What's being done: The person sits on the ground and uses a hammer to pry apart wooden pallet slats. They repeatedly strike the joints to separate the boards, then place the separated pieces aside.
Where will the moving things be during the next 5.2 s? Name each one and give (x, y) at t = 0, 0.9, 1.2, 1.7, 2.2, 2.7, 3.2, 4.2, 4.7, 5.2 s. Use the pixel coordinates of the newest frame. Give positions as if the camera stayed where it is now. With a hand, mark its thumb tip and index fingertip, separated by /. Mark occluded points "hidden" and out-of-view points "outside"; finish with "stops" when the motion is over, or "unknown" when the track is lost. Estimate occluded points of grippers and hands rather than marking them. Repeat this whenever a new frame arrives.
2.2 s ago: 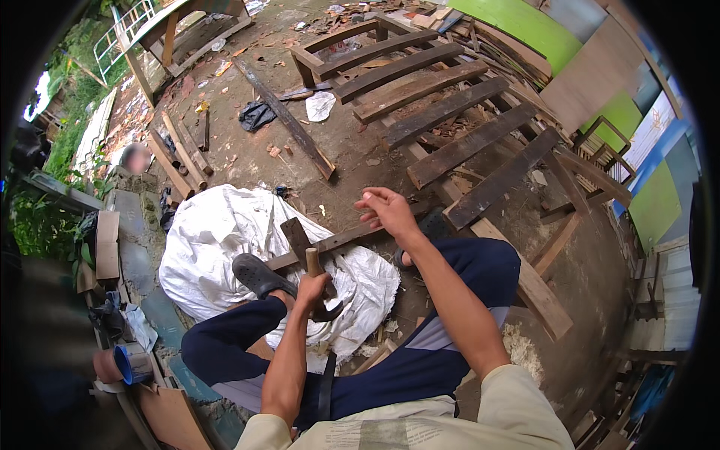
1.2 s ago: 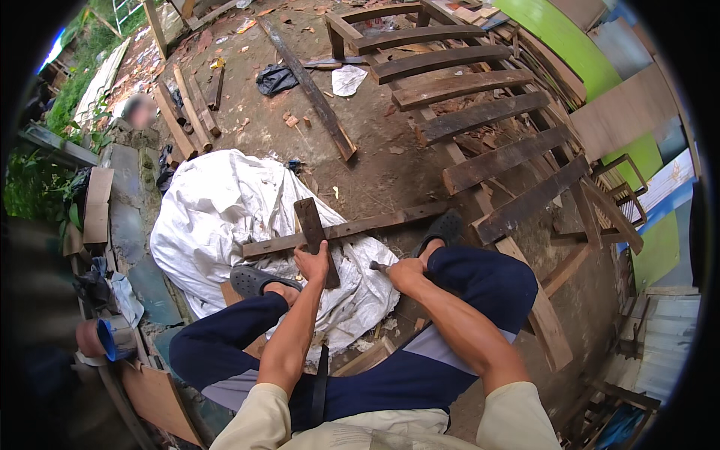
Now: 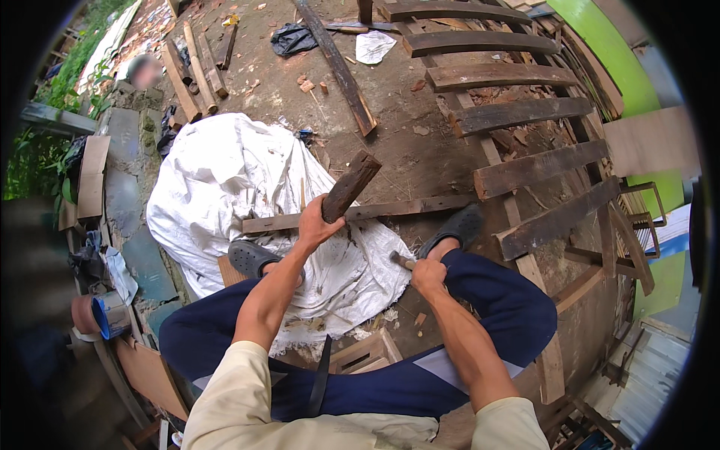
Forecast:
claw hammer with wooden handle: (406, 263) (405, 262) (398, 259) (408, 264) (412, 266) (412, 265) (411, 264) (403, 258) (388, 243) (393, 252)
short dark wooden block: (349, 188) (343, 198) (326, 171) (354, 174) stops
long brown wooden plank: (358, 213) (358, 213) (358, 213) (356, 216) (359, 214) (357, 214) (341, 217) (358, 219) (356, 217) (379, 221)
left hand: (341, 218)/(326, 195) (347, 189)/(345, 199) (327, 164)/(321, 175) (335, 230)/(341, 210) (340, 225)/(326, 211) (297, 210)/(297, 225) (284, 212)/(299, 207) (337, 229)/(328, 247) (285, 242)/(282, 223) (312, 247)/(308, 233)
right hand: (418, 268)/(421, 270) (409, 265)/(414, 270) (406, 264)/(409, 268) (418, 273)/(421, 272) (424, 275)/(426, 275) (424, 272)/(426, 272) (424, 275)/(430, 272) (409, 266)/(420, 258) (397, 252)/(408, 242) (404, 256)/(398, 272)

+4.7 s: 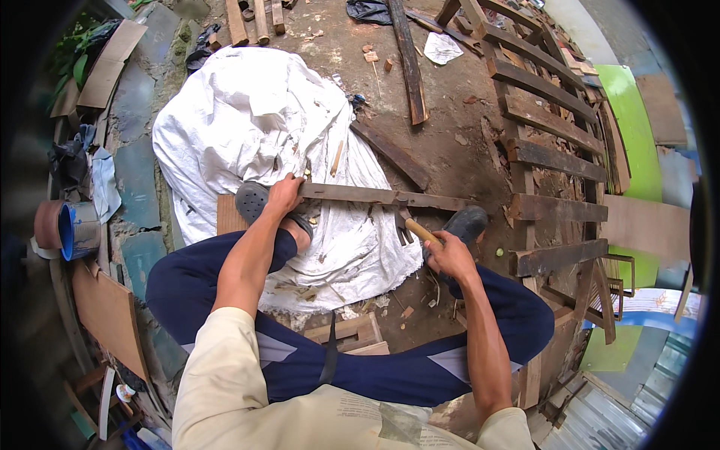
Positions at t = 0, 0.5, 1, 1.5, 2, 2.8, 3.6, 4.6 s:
claw hammer with wooden handle: (419, 231) (423, 241) (386, 257) (370, 233) (363, 201) (358, 223) (355, 225) (361, 203)
long brown wooden plank: (388, 197) (409, 209) (403, 203) (399, 198) (394, 198) (395, 192) (397, 191) (400, 189)
left hand: (300, 199)/(302, 179) (326, 213)/(327, 198) (325, 214)/(325, 194) (328, 214)/(314, 190) (321, 203)/(316, 192) (321, 198)/(317, 187) stops
right hand: (428, 242)/(436, 236) (433, 247)/(422, 260) (384, 272)/(392, 277) (383, 244)/(394, 235) (372, 214)/(385, 208) (367, 229)/(379, 221) (365, 233)/(378, 227) (364, 218)/(377, 215)

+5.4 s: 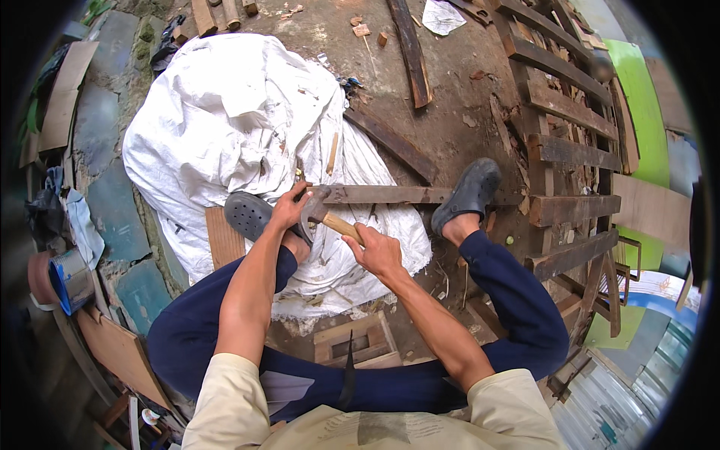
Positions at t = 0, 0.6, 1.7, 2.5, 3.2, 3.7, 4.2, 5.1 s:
claw hammer with wooden handle: (336, 224) (326, 222) (369, 229) (373, 280) (371, 271) (368, 250) (376, 247) (380, 247)
long brown wooden plank: (409, 195) (409, 196) (411, 209) (412, 205) (414, 205) stops
left hand: (312, 194)/(310, 184) (308, 193)/(314, 187) (320, 219)/(319, 207) (317, 213)/(329, 196) (329, 210)/(323, 210) (330, 215)/(319, 207) (319, 222)/(326, 204) (310, 240)/(322, 205)
right hand: (346, 237)/(360, 235) (331, 235)/(344, 237) (368, 243)/(378, 249) (373, 287)/(387, 300) (368, 279)/(379, 297) (362, 264)/(373, 272) (363, 256)/(367, 262) (369, 265)/(374, 269)

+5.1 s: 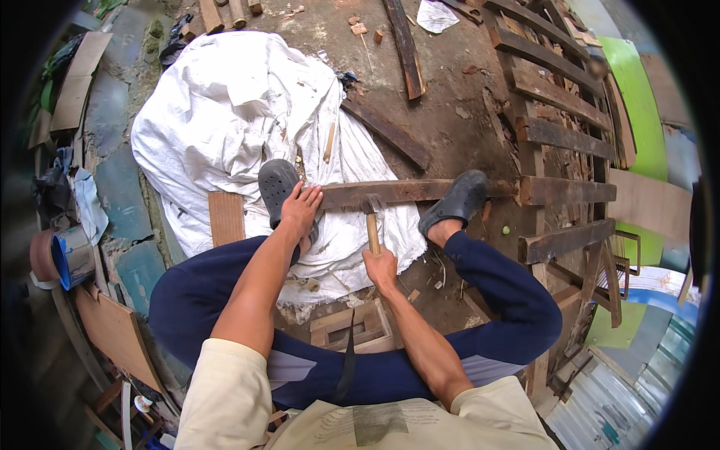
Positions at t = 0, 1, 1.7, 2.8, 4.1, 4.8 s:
claw hammer with wooden handle: (372, 231) (399, 241) (439, 248) (383, 247) (442, 224) (402, 209)
short dark wooden block: (386, 133) (386, 133) (386, 133) (386, 133) (373, 147) (329, 198)
left hand: (304, 227)/(316, 192) (314, 204)/(314, 189) (328, 191)/(329, 178) (324, 205)/(318, 196) (357, 162)/(340, 133) (344, 227)/(311, 216)
right hand: (362, 248)/(367, 253) (408, 263)/(413, 265) (435, 270)/(451, 278) (383, 263)/(390, 265) (439, 244)/(448, 235) (408, 232)/(411, 227)

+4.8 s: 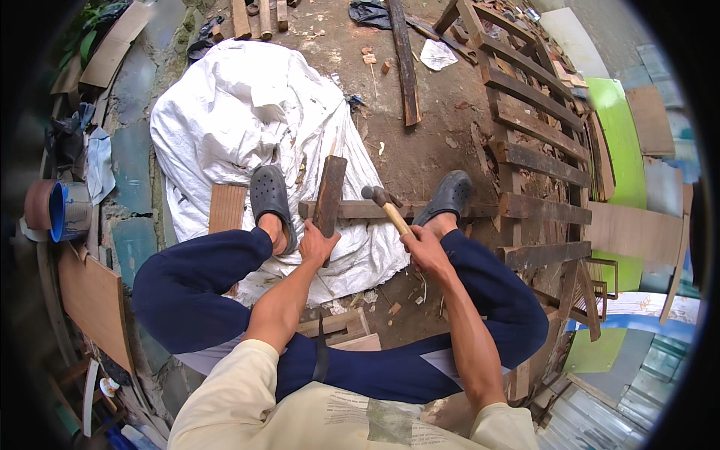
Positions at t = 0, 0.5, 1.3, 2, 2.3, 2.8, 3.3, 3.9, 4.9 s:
claw hammer with wooden handle: (395, 216) (355, 223) (360, 219) (349, 219) (353, 227) (356, 222) (362, 218) (356, 226) (400, 258)
short dark wooden block: (327, 205) (327, 206) (324, 203) (322, 203) (325, 203) (322, 203) (323, 202) (325, 202) (319, 224)
left hand: (337, 234)/(307, 221) (339, 238)/(310, 226) (336, 239)/(308, 230) (335, 241)/(308, 229) (334, 241)/(307, 229) (333, 242)/(303, 231) (335, 242)/(305, 231) (337, 244)/(309, 230) (332, 255)/(306, 241)
right hand: (399, 236)/(401, 234) (374, 236)/(376, 229) (376, 227)/(377, 220) (359, 225)/(375, 224) (360, 233)/(376, 230) (362, 227)/(377, 223) (368, 222)/(383, 220) (359, 228)/(386, 230) (401, 267)/(428, 270)

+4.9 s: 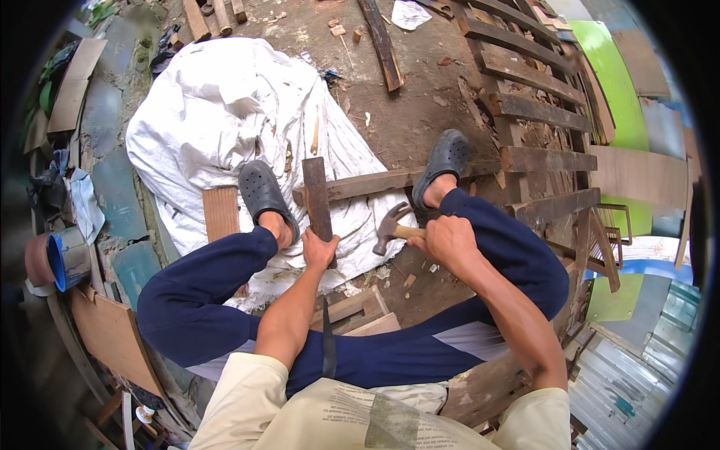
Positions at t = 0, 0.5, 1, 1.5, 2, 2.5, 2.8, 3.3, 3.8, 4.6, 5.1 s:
claw hammer with wooden handle: (406, 233) (429, 243) (419, 247) (400, 249) (410, 236) (403, 238) (411, 238) (421, 232) (487, 159) (501, 120) (510, 75)
short dark wooden block: (318, 209) (347, 237) (349, 246) stops
long brown wooden plank: (396, 179) (396, 179) (396, 179) (395, 182) (392, 187) (332, 123) (345, 91) (378, 67) stops
left hand: (338, 237)/(310, 228) (333, 269)/(320, 243) (347, 218)/(340, 197) (343, 205)/(340, 180) (333, 233)/(327, 220) (341, 178)/(322, 175) (365, 130)/(338, 129) (383, 98)/(372, 100) (401, 79)/(382, 80) (455, 8)/outside (456, 14)/outside
right hand: (409, 242)/(437, 241) (427, 258)/(456, 256) (421, 261)/(439, 254) (413, 263)/(410, 261) (419, 249)/(422, 247) (416, 251)/(415, 246) (423, 250)/(419, 247) (425, 239)/(425, 239) (486, 178)/(499, 195) (501, 121)/(500, 144) (507, 73)/(515, 94)

